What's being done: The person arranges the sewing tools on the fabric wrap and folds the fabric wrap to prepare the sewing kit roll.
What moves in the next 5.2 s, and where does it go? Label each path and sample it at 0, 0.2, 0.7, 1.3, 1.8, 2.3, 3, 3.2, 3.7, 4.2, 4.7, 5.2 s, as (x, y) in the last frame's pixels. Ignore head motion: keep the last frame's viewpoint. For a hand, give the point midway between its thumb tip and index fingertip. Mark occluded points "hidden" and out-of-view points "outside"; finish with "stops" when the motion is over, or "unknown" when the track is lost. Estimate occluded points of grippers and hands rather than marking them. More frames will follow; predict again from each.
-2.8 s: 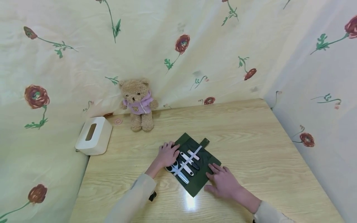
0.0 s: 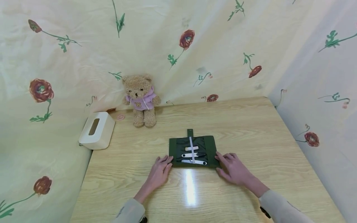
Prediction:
left hand: (178, 161) (178, 157) (181, 152) (183, 161) (179, 150) (178, 142) (191, 150) (192, 151) (194, 152) (194, 152) (194, 149) (192, 147)
right hand: (222, 161) (222, 156) (219, 152) (218, 159) (221, 148) (221, 135) (216, 136) (209, 141) (198, 134) (196, 135) (197, 139) (198, 142)

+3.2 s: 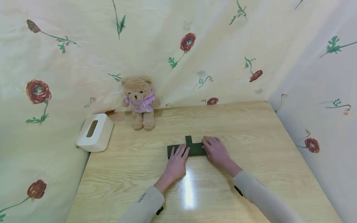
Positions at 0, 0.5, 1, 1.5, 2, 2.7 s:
right hand: (208, 144) (197, 137) (195, 138) (196, 142) (197, 145) unknown

